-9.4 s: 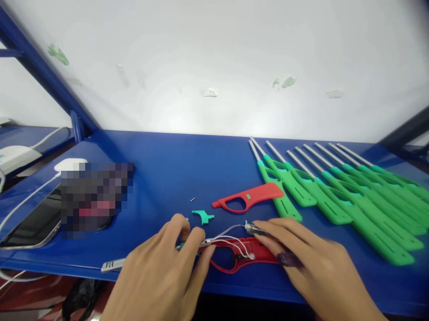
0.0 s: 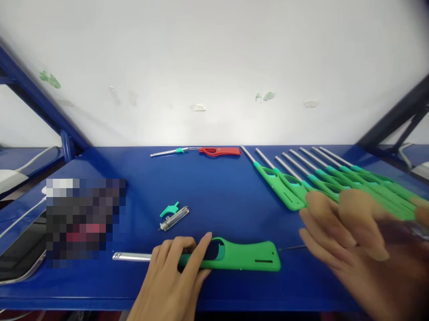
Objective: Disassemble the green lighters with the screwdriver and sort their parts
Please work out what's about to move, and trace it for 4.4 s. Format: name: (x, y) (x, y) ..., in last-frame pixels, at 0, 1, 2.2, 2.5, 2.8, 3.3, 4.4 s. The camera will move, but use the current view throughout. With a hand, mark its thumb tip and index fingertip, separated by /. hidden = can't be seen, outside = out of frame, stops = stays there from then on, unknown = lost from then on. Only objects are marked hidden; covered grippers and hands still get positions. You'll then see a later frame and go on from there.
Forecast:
purple-handled screwdriver: (382, 234) (301, 233) (300, 225) (299, 221) (297, 225) (296, 232) (294, 232)
right hand: (399, 205)/(354, 247) (309, 238)/(290, 227) (305, 224)/(300, 214) (297, 230)/(302, 202) (301, 229)/(298, 207) (289, 242)/(300, 225) (285, 243)/(292, 224)

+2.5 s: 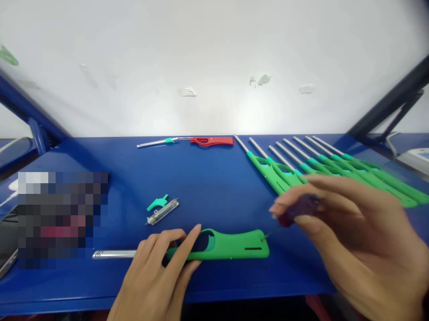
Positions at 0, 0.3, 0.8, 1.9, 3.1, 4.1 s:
purple-handled screwdriver: (294, 212) (291, 216) (289, 223) (287, 223) (283, 216) (293, 221)
right hand: (290, 221)/(298, 192) (295, 220)/(294, 197) (282, 233)/(294, 217) (277, 234)/(286, 216) (277, 231)/(277, 205) (274, 235)/(265, 216)

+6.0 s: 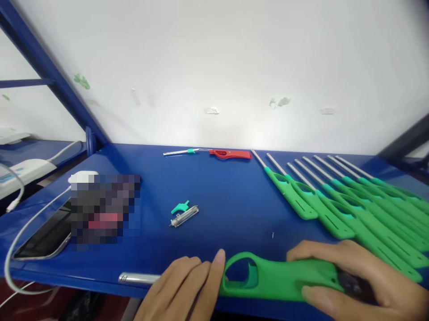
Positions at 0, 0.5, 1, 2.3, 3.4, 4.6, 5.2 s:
purple-handled screwdriver: hidden hidden hidden (271, 289) (269, 284) (309, 230) (324, 277)

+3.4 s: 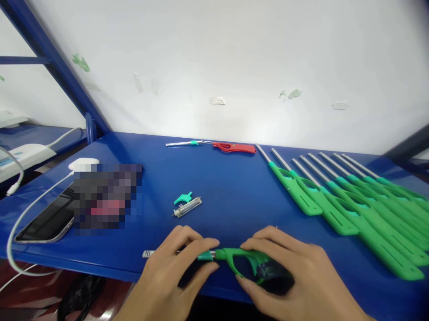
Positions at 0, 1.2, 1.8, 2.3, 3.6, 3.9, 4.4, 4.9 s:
purple-handled screwdriver: (271, 275) (313, 224) (326, 270) (321, 271) (407, 268) (334, 282) (325, 276) (316, 271)
teal trigger: hidden (255, 261) (255, 261) (239, 252) (211, 221) stops
clear gas tank: hidden (285, 258) (287, 257) (282, 259) (319, 230) (273, 251) (266, 243) (259, 235)
left hand: (212, 252)/(220, 245) (212, 259)/(231, 254) (232, 250)/(240, 254) (218, 245)/(226, 245) (231, 252)/(250, 244) (238, 253)/(252, 252) (236, 255)/(248, 252) (212, 237)/(227, 243)
right hand: (248, 267)/(241, 256) (284, 219)/(291, 208) (317, 254)/(287, 252) (316, 257)/(282, 254) (361, 252)/(324, 230) (316, 258)/(280, 244) unknown

